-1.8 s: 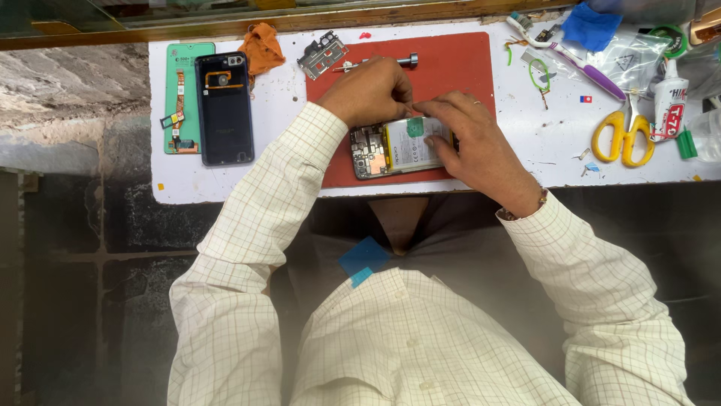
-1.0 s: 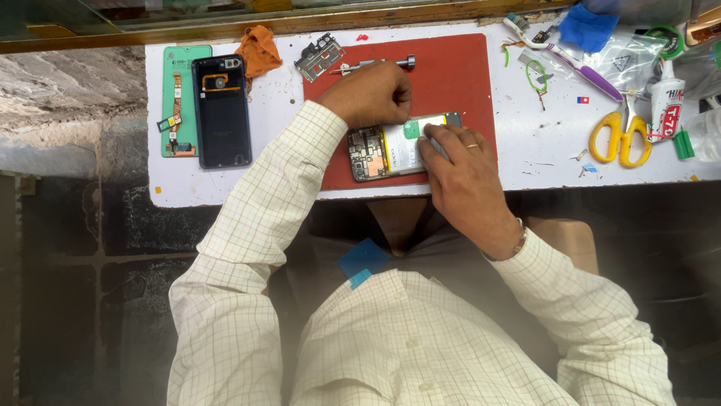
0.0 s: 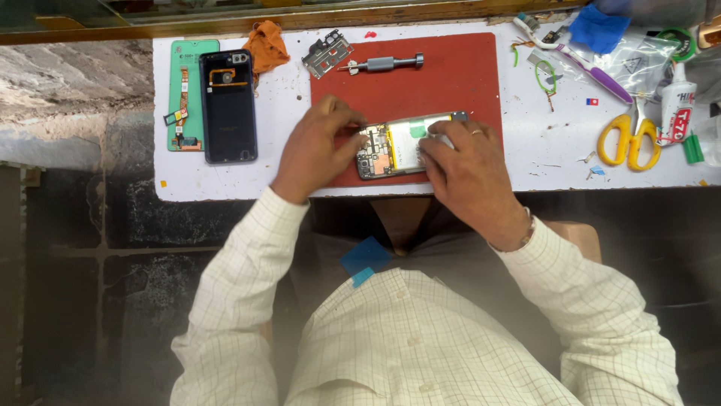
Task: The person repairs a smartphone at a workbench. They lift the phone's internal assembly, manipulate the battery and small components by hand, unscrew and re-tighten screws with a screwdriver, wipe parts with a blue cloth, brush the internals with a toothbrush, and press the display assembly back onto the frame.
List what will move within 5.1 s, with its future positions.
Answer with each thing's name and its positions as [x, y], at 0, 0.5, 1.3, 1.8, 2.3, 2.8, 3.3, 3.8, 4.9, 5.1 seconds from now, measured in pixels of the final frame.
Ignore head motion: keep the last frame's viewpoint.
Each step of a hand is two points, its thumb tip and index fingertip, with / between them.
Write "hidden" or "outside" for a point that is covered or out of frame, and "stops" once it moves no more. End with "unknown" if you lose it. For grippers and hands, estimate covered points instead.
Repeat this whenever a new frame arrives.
opened smartphone assembly with exposed battery: [411, 145] [411, 149] [411, 145] [414, 145] [414, 83] [419, 85] stops
left hand: [365, 141]/[360, 127] [385, 162]/[383, 139] [387, 160]/[387, 138] [387, 151]/[356, 116] [415, 46]/[388, 12] [428, 52]/[406, 31] [434, 57]/[407, 32] [436, 63]/[405, 31] [433, 67]/[401, 36] [433, 67]/[402, 37]
right hand: [429, 156]/[424, 147] [407, 137]/[399, 128] [421, 170]/[414, 101] [422, 170]/[407, 106] [418, 92]/[431, 59] [427, 90]/[451, 58] [449, 66]/[457, 57] [452, 68]/[463, 65] [449, 61]/[458, 59] [449, 59]/[458, 60]

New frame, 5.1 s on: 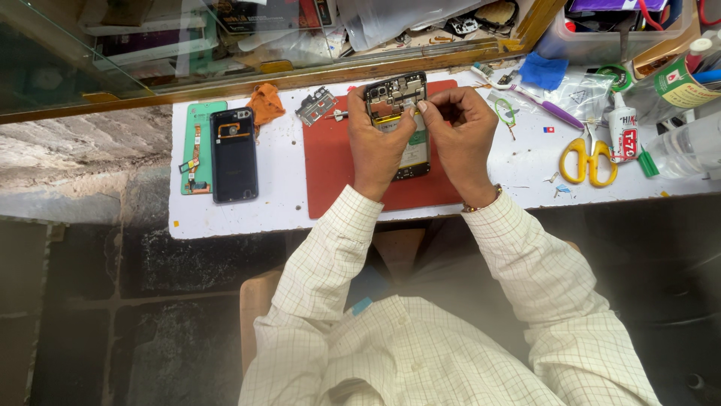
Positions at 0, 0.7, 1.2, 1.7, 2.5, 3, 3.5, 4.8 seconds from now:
opened smartphone assembly with exposed battery: [402, 125] [402, 126] [403, 128] [387, 127] [382, 129] [384, 129] stops
left hand: [411, 111]/[382, 88] [410, 109]/[381, 89] [398, 116]/[387, 109] [397, 122]/[386, 123] [394, 126]/[384, 131] [362, 121]/[328, 103] [380, 119]/[374, 101] [390, 132]/[385, 118]
right hand: [424, 103]/[432, 103] [425, 102]/[430, 99] [418, 109]/[423, 89] [405, 118]/[410, 97] [400, 123]/[401, 101] [402, 108]/[403, 90] [399, 111]/[409, 100] [401, 110]/[423, 84]

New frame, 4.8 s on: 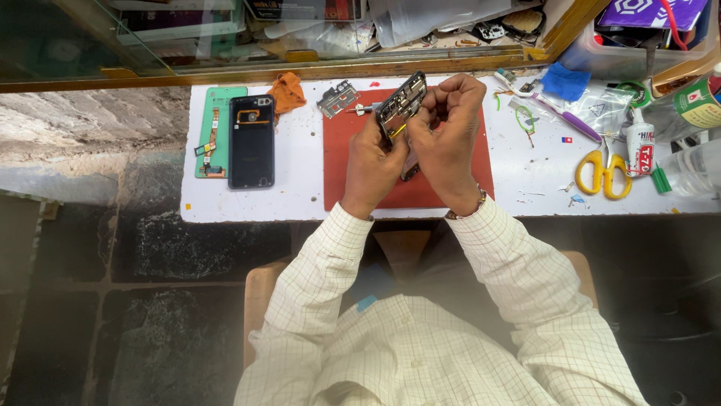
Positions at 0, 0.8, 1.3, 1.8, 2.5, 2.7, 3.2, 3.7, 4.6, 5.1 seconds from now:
opened smartphone assembly with exposed battery: [403, 124] [403, 124] [403, 125] [401, 127] [407, 129] [413, 130] [418, 132] [418, 131] [413, 134] [417, 147]
left hand: [406, 131]/[403, 117] [404, 132]/[401, 115] [404, 133]/[402, 119] [390, 125]/[380, 89] [405, 109]/[375, 84] [412, 116]/[380, 92] [419, 118]/[390, 96] [420, 117]/[391, 95] [392, 123]/[374, 112] [394, 133]/[391, 117]
right hand: [419, 110]/[444, 86] [421, 114]/[431, 103] [419, 111]/[422, 109] [423, 118]/[431, 98] [422, 112]/[428, 106] [429, 111]/[433, 107] [441, 109]/[439, 105] [436, 108]/[438, 104] [435, 132]/[433, 113] [434, 138]/[429, 122]

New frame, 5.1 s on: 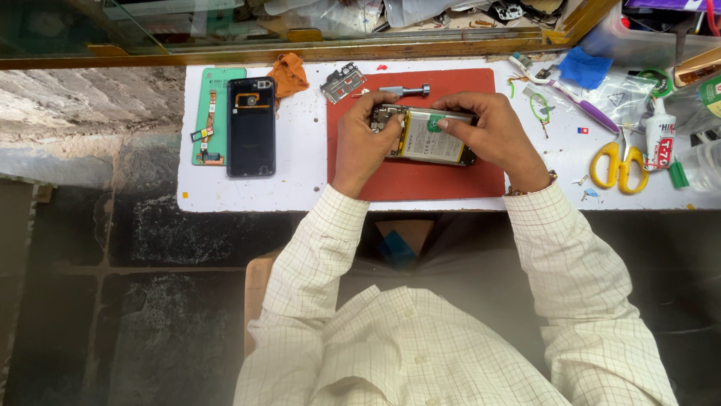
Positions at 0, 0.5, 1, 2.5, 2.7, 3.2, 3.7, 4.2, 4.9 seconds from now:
left hand: [399, 119]/[396, 102] [394, 123]/[393, 109] [404, 132]/[398, 102] [406, 128]/[402, 105] [407, 128]/[404, 104] [413, 128]/[408, 103] stops
right hand: [441, 126]/[436, 108] [441, 127]/[434, 110] [423, 126]/[420, 113] [417, 123]/[418, 121] [417, 124]/[421, 121] [420, 116]/[420, 112] [432, 116]/[429, 109] [422, 120]/[419, 113] [423, 111]/[424, 107]

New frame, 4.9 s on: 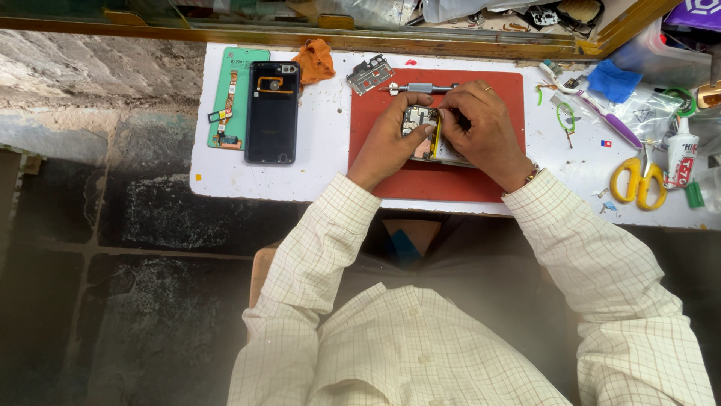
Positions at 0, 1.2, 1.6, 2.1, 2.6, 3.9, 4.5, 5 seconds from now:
left hand: [432, 127]/[429, 102] [430, 126]/[429, 100] [429, 129]/[428, 103] [430, 130]/[429, 104] [431, 129]/[428, 106] [432, 127]/[425, 115] [432, 130]/[426, 121] [431, 130]/[421, 114]
right hand: [443, 111]/[445, 106] [445, 118]/[447, 108] [445, 119]/[449, 111] [445, 116]/[447, 110] [447, 114]/[446, 111] [443, 117]/[444, 110] [442, 128]/[446, 121] [441, 126]/[447, 120]

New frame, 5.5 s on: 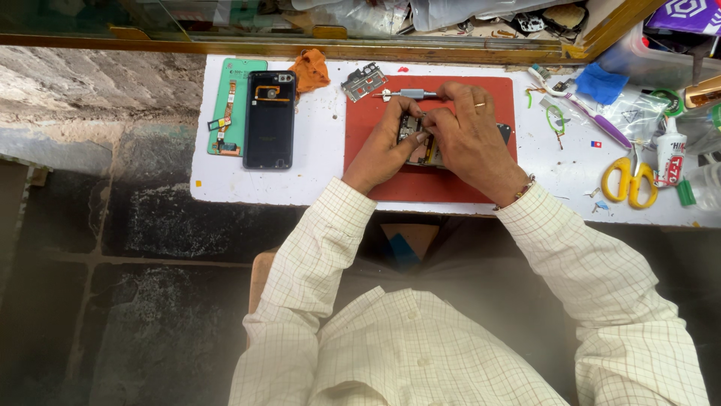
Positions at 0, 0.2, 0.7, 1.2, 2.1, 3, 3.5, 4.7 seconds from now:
right hand: [433, 127]/[432, 119] [434, 130]/[434, 124] [435, 144]/[427, 136] [448, 138]/[446, 126] [431, 118]/[438, 115] [430, 119]/[434, 113] stops

